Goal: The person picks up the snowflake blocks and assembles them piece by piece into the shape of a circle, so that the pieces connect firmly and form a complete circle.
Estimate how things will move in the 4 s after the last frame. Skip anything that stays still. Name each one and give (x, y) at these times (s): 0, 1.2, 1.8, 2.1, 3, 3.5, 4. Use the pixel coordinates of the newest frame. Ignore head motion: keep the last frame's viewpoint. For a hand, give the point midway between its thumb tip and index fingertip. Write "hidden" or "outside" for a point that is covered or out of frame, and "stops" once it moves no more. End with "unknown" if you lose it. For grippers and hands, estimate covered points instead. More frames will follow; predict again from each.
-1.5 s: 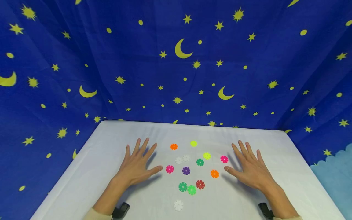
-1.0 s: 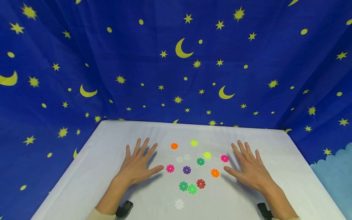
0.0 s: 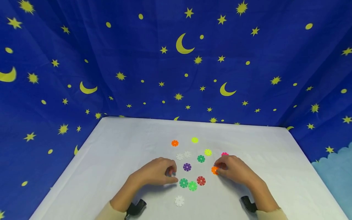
white snowflake block: (179, 200) (181, 194) (182, 178) (183, 172) (185, 170) (187, 172) (188, 173)
orange snowflake block: (215, 170) (216, 170) (215, 167) (213, 163) (203, 167) (198, 170) (196, 172)
left hand: (175, 179) (182, 199) (183, 177) (183, 170) (185, 167) (187, 169) (188, 170)
right hand: (215, 168) (214, 169) (214, 167) (213, 164) (203, 168) (198, 173) (195, 174)

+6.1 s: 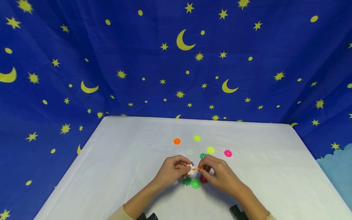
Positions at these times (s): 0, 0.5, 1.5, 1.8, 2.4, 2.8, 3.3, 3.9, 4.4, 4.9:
white snowflake block: (190, 170) (187, 167) (187, 166) (187, 166) (186, 165) (187, 165) (187, 166) (187, 166) (188, 168) (187, 162)
red snowflake block: (203, 179) (203, 179) (205, 176) (204, 174) (204, 167) (203, 168) (202, 168) (200, 169) (200, 171) (197, 169)
right hand: (197, 171) (199, 175) (201, 178) (200, 176) (200, 170) (199, 169) stops

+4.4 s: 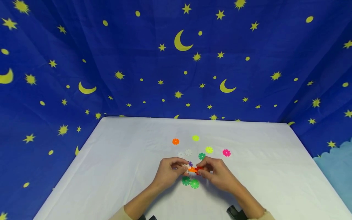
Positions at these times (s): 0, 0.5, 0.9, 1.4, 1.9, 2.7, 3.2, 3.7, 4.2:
white snowflake block: (186, 168) (185, 161) (186, 160) (185, 161) (186, 164) (185, 163) (187, 164) (188, 166) (188, 169)
orange snowflake block: (192, 170) (190, 166) (189, 167) (186, 169) (184, 170) (181, 168) (182, 169) (183, 171) (183, 172)
red snowflake block: (199, 170) (196, 169) (193, 173) (187, 176) (183, 177) (179, 174) (180, 176) stops
light green snowflake block: (194, 184) (194, 184) (194, 184) (194, 184) (194, 184) (196, 169) (194, 164) (194, 165) (193, 167)
left hand: (187, 166) (184, 161) (183, 160) (183, 159) (184, 161) (184, 159) (186, 160) (188, 161) (187, 163)
right hand: (197, 171) (195, 170) (194, 171) (191, 176) (191, 184) (195, 170) (194, 166) (194, 166) (192, 168)

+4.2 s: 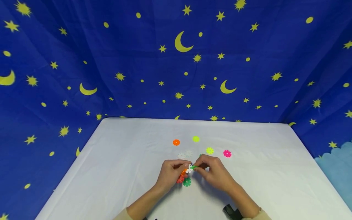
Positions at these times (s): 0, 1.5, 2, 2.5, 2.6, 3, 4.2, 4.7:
red snowflake block: (181, 179) (178, 182) (178, 180) (178, 180) (177, 180) (176, 182) (176, 187) (176, 188)
light green snowflake block: (194, 167) (189, 163) (186, 163) (185, 163) (185, 163) (184, 165) (186, 167) hidden
right hand: (193, 169) (191, 162) (189, 164) (190, 169) (191, 168) (192, 164) (189, 162) (188, 164)

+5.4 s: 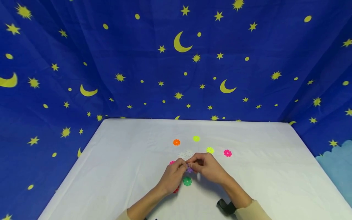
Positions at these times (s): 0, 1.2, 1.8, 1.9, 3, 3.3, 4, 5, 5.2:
dark green snowflake block: hidden (202, 157) (204, 159) (203, 160) (195, 164) (194, 164) (193, 166) (192, 162) (193, 162)
left hand: (185, 167) (187, 161) stops
right hand: (187, 165) (202, 155) (204, 160) (203, 160) (196, 166) (196, 167) (195, 168) (209, 148) (209, 148)

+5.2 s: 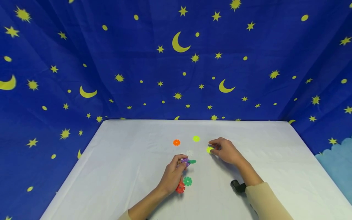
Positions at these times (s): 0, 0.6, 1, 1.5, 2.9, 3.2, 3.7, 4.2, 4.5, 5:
red snowflake block: (180, 188) (180, 188) (180, 188) (180, 189) (180, 189) (180, 190) (186, 192) stops
neon yellow snowflake block: (210, 150) (209, 152) (207, 156) (202, 160) (197, 163) (196, 163) (195, 161) (193, 161) stops
right hand: (209, 148) (209, 151) (205, 155) (201, 159) (196, 162) (195, 161) (194, 160) (194, 160) (199, 155) (217, 149)

